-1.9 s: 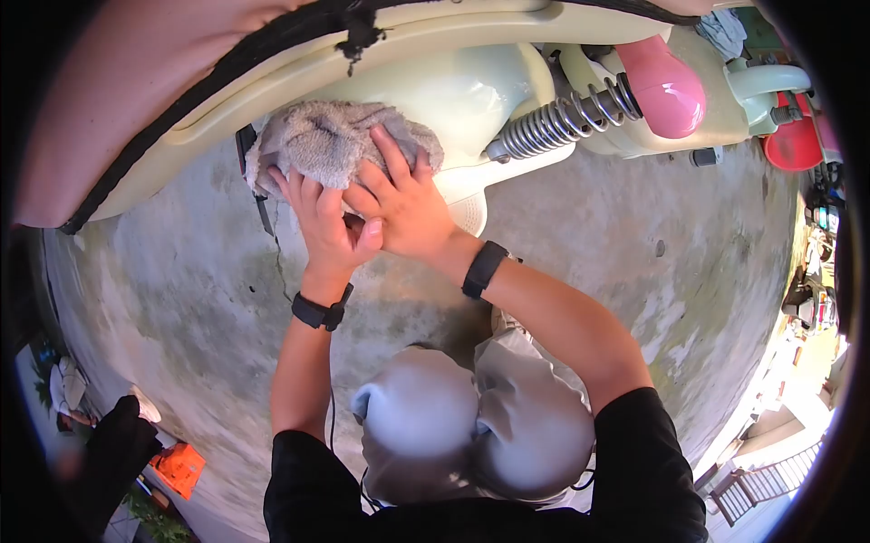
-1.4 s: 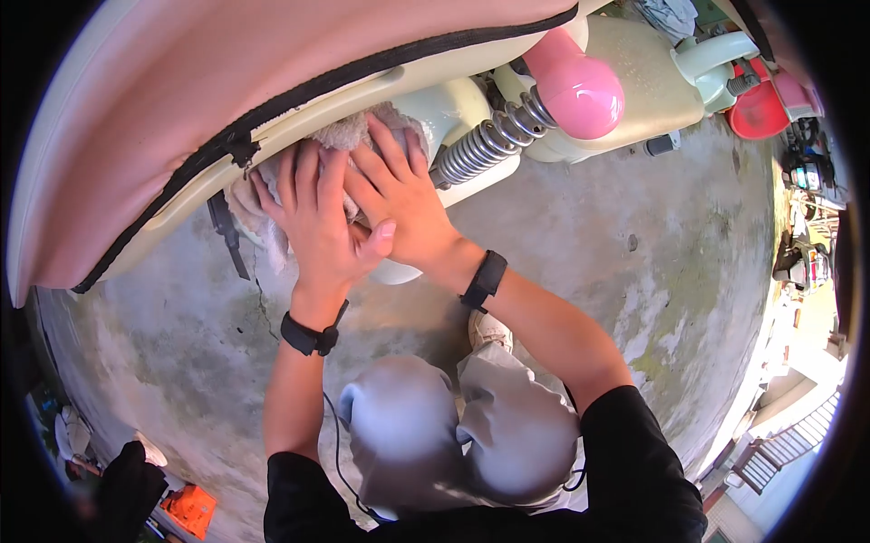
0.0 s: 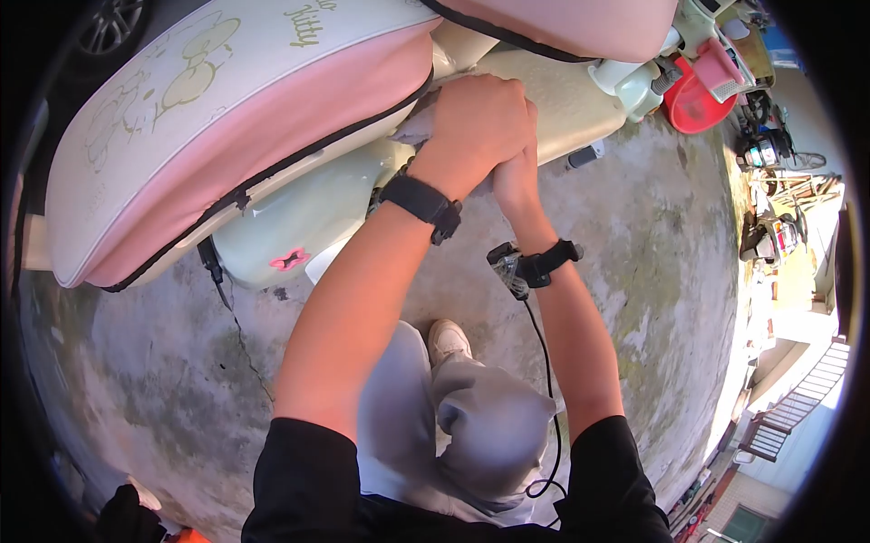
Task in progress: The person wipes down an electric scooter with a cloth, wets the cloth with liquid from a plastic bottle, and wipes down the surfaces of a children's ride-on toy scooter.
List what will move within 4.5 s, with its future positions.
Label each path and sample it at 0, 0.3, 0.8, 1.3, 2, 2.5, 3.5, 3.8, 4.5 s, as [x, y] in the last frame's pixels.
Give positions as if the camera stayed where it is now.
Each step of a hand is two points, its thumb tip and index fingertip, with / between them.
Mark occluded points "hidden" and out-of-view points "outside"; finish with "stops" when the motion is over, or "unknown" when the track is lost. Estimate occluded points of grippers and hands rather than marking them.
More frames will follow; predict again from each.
gray cleaning cloth: [421, 122] [441, 98] [470, 110] [499, 106] [545, 106] [568, 87] [556, 101] [569, 90] [514, 97]
left hand: [515, 106]/[504, 108] [517, 120]/[515, 119] [456, 153]/[460, 106] [509, 109]/[502, 94] [539, 139]/[536, 102] [569, 116]/[564, 95] [556, 145]/[557, 113] [571, 125]/[570, 102] [521, 138]/[515, 115]
right hand: [493, 117]/[491, 100] [487, 137]/[495, 115] [450, 159]/[452, 125] [464, 134]/[477, 98] [536, 155]/[533, 115] [570, 125]/[570, 103] [567, 152]/[564, 119] [577, 135]/[573, 104] [530, 153]/[519, 116]

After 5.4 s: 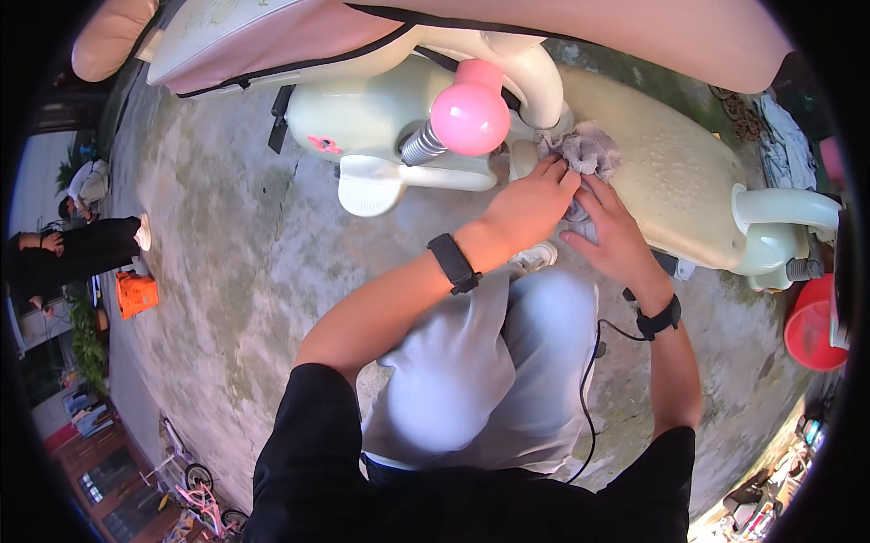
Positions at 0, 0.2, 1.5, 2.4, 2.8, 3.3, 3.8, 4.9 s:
gray cleaning cloth: [585, 160] [583, 193] hidden hidden [731, 12] [737, 195] [654, 176] [604, 157]

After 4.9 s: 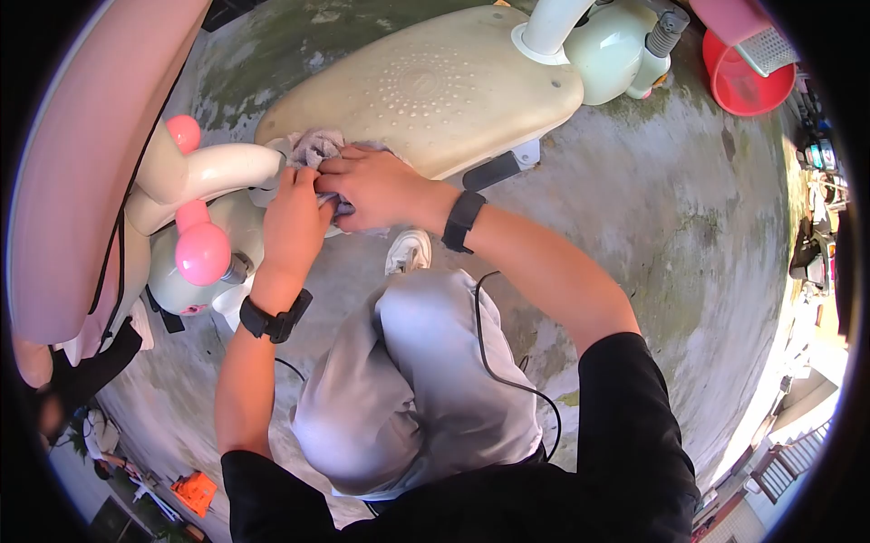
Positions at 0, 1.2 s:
gray cleaning cloth: [324, 160] [322, 190]
left hand: [324, 202]/[314, 181] [335, 237]/[323, 210]
right hand: [344, 217]/[321, 190] [354, 244]/[330, 218]

